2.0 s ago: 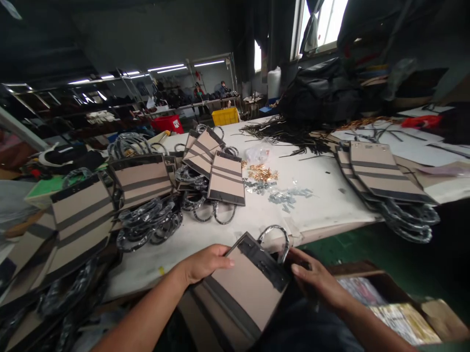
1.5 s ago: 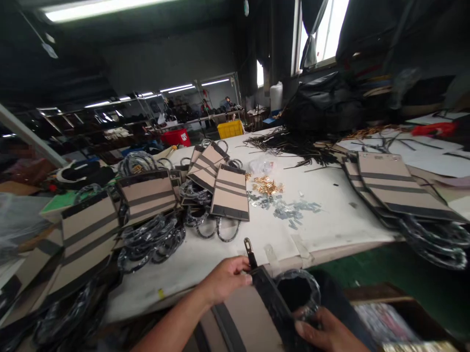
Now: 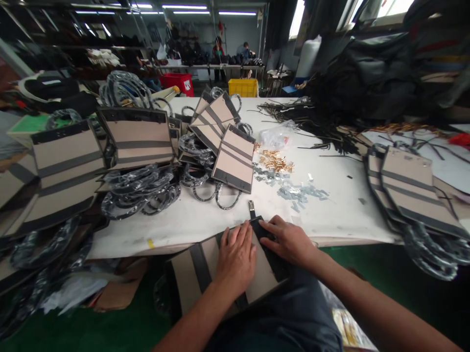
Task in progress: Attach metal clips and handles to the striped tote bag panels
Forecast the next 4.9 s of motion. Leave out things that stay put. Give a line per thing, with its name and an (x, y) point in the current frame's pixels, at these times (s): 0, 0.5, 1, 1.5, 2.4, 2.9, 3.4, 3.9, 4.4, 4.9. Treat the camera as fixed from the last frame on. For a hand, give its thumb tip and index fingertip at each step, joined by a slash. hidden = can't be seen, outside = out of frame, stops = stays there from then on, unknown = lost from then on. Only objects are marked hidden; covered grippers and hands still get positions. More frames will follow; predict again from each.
flat metal hand tool: (269, 235) (269, 235) (268, 233) (265, 228) (259, 220) (260, 219) (259, 217) (258, 217) (261, 222) (268, 183)
small oblong metal backing plate: hidden hidden hidden (297, 207) (252, 230) (253, 226) (252, 228) (253, 229) (255, 229) (256, 227)
left hand: (253, 246)/(254, 226) (253, 245)/(254, 226) (251, 249)/(254, 228) (253, 249)/(254, 228) (253, 250)/(251, 227) (251, 233)/(254, 229) (251, 234)/(253, 226) (252, 235)/(253, 230) (252, 232)/(254, 229) (250, 229)/(255, 229)
right hand: (264, 238)/(259, 221) (265, 238)/(258, 222) (266, 237)/(262, 221) (298, 209)/(299, 211) (259, 229)/(255, 230) (259, 228)/(254, 228) (258, 229)/(254, 229) (259, 228)/(256, 230) (259, 228)/(258, 226) (263, 189)/(262, 186)

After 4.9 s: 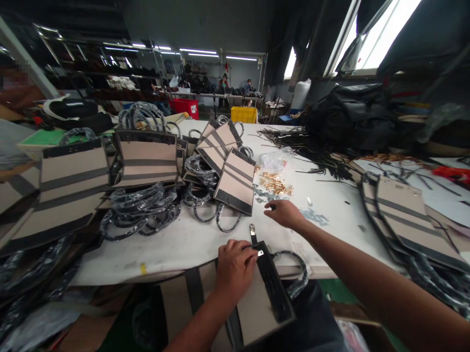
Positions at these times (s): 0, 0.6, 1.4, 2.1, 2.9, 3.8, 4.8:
striped tote bag panel with handles: (217, 303) (215, 303) (224, 303) (222, 305) (222, 307) (224, 306) (226, 310)
flat metal hand tool: (271, 206) (263, 197) (283, 254) (278, 267) (277, 270) (276, 240) (273, 238)
square metal backing plate: hidden (258, 197) (273, 265) (271, 278) stops
left hand: (254, 256)/(259, 255) (254, 256)/(258, 256) (258, 257)/(259, 257) (259, 258)/(260, 259) (258, 259)/(259, 259) (258, 256)/(260, 256) (256, 253)/(249, 258)
right hand: (266, 213)/(265, 209) (262, 201)/(261, 199) (277, 266)/(278, 267) (274, 278)/(272, 280) (277, 276)/(271, 276) (284, 207)/(286, 222) (262, 229)/(266, 247)

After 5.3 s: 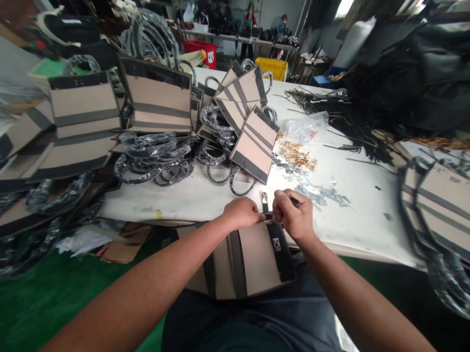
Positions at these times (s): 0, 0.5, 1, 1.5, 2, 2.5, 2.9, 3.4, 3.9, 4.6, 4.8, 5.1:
striped tote bag panel with handles: (231, 262) (229, 260) (228, 257) (230, 262) (231, 262) (228, 253) (230, 253) (232, 254) (233, 253) (232, 251) stops
flat metal hand tool: (288, 202) (267, 212) (280, 206) (287, 207) (290, 201) (290, 201) (290, 200) (289, 199) (289, 199) (303, 217) (302, 224) (298, 225)
right hand: (276, 189)/(280, 211) (250, 207)/(263, 223) (276, 195)/(281, 217) (283, 190)/(287, 209) (275, 194)/(279, 213) (274, 194)/(279, 210) (274, 194)/(279, 210) (274, 194)/(279, 210) (273, 193)/(278, 209) (300, 194)/(304, 210) (301, 201)/(306, 216) (315, 199)/(313, 213)

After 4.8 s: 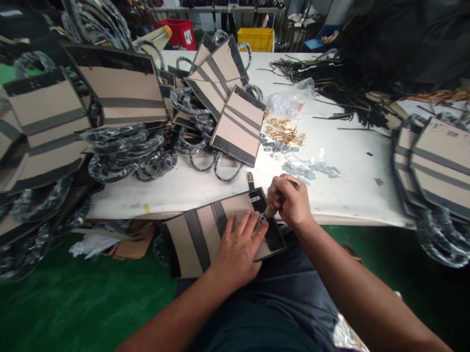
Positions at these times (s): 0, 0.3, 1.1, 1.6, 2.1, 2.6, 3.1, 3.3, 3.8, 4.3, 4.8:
striped tote bag panel with handles: (219, 235) (217, 236) (214, 239) (214, 236) (216, 245) (197, 313) (224, 321) (251, 322) (245, 266) (217, 253) hidden
flat metal hand tool: (278, 201) (278, 203) (251, 215) (261, 207) (295, 212) (330, 252) hidden hidden hidden hidden hidden
left hand: (263, 259)/(267, 225) (263, 260)/(266, 225) (259, 261)/(264, 225) (260, 263)/(264, 228) (262, 262)/(266, 232) (109, 297)/(150, 237) (136, 298)/(163, 229) (190, 293)/(186, 244) (173, 213)/(194, 192) (132, 235)/(191, 196) (93, 295)/(40, 198)
right hand: (275, 178)/(282, 193) (292, 175)/(292, 189) (234, 210)/(247, 226) (256, 197)/(263, 216) (282, 199)/(286, 221) (297, 266)/(286, 215) (361, 221)/(335, 272) (356, 221)/(336, 258) (312, 202)/(297, 220) (194, 331)/(210, 255) unknown

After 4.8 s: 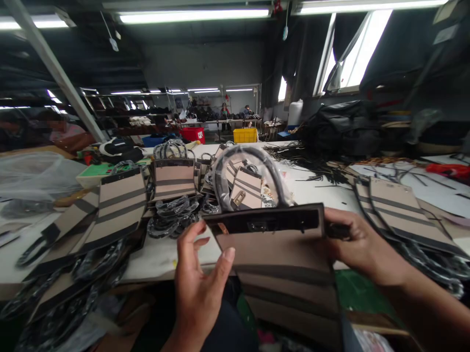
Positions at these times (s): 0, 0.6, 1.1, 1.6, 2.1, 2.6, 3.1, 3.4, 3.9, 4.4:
striped tote bag panel with handles: (283, 279) (324, 304) (304, 268) (312, 263) (310, 267) (307, 269) (312, 272) stops
flat metal hand tool: (338, 232) (306, 244) (285, 222) (279, 242) (267, 233) (264, 241) (281, 244) (277, 245) (277, 240) (279, 253)
left hand: (229, 251)/(203, 224) (272, 289)/(276, 283) (266, 265)/(270, 269) (269, 260)/(273, 265) (269, 263)/(271, 267) (268, 264)/(270, 267) (268, 265)/(272, 268) (271, 265)/(275, 269) (268, 273)/(267, 256) (270, 261)/(268, 240)
right hand: (311, 246)/(293, 222) (306, 262)/(281, 241) (278, 228)/(275, 224) (285, 224)/(289, 238) (253, 229)/(261, 244) (252, 238)/(262, 252) (270, 234)/(276, 250) (273, 246)/(271, 244) (274, 243)/(274, 242) (277, 252)/(273, 244)

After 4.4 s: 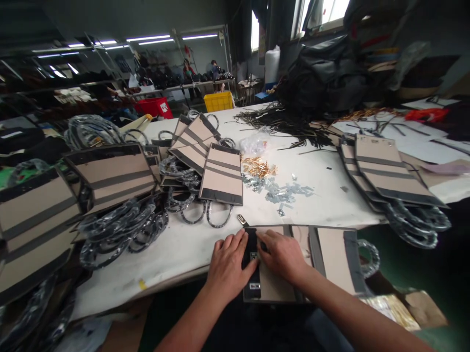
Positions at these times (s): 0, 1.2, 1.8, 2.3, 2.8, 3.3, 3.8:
striped tote bag panel with handles: (303, 262) (293, 266) (292, 268) (291, 270) (295, 274) (298, 271) (302, 269)
flat metal hand tool: (264, 246) (292, 208) (295, 203) (290, 204) (258, 230) stops
small oblong metal backing plate: hidden hidden (290, 209) (281, 209) (250, 238) (250, 236) (253, 235)
left hand: (253, 260)/(249, 235) (251, 261)/(249, 235) (251, 260)/(248, 236) (250, 258)/(247, 236) (247, 251)/(247, 235) (246, 236)/(243, 227) (252, 233)/(249, 236)
right hand: (261, 246)/(256, 237) (284, 211)/(285, 209) (291, 211)/(291, 211) (284, 213)/(281, 211) (255, 238)/(252, 240) (257, 237)/(254, 237) (259, 235)/(258, 236)

